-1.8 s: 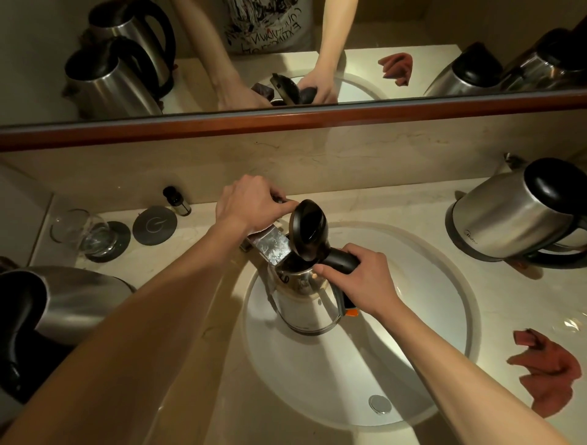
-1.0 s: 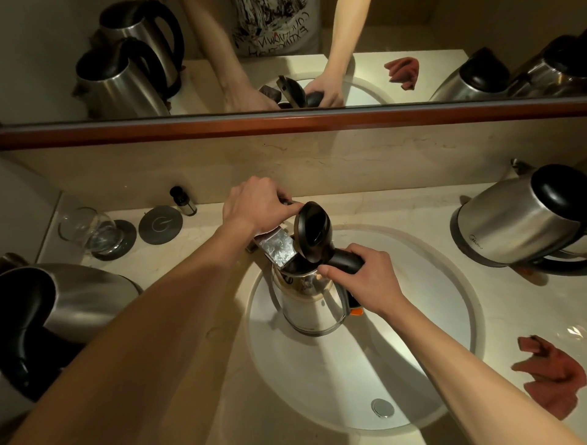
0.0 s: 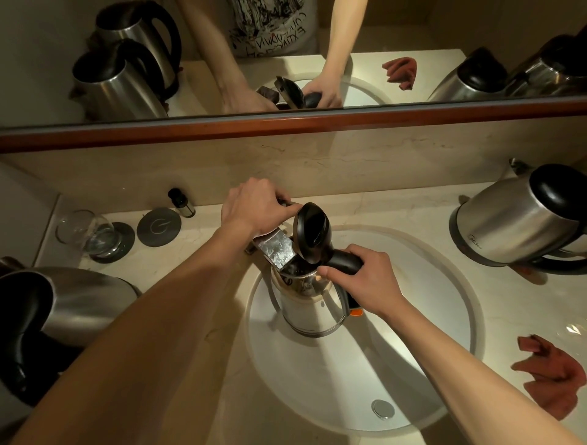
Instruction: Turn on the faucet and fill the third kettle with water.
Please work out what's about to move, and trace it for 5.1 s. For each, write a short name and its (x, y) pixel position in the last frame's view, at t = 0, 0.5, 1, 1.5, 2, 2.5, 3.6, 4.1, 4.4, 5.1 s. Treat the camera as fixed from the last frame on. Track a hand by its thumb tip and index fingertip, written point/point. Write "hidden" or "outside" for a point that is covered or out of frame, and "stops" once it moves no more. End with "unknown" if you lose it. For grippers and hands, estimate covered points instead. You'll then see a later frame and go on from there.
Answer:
steel kettle with black lid and orange switch: (311, 286) (311, 287) (312, 288) (307, 292) (308, 291) (308, 298) (309, 291) (312, 289) stops
right hand: (318, 269)/(336, 267) (319, 269)/(336, 266) (320, 269)/(337, 269) (316, 274)/(330, 271) (319, 267)/(337, 262) (316, 267)/(322, 249) (311, 279)/(316, 249) (312, 276)/(317, 246) stops

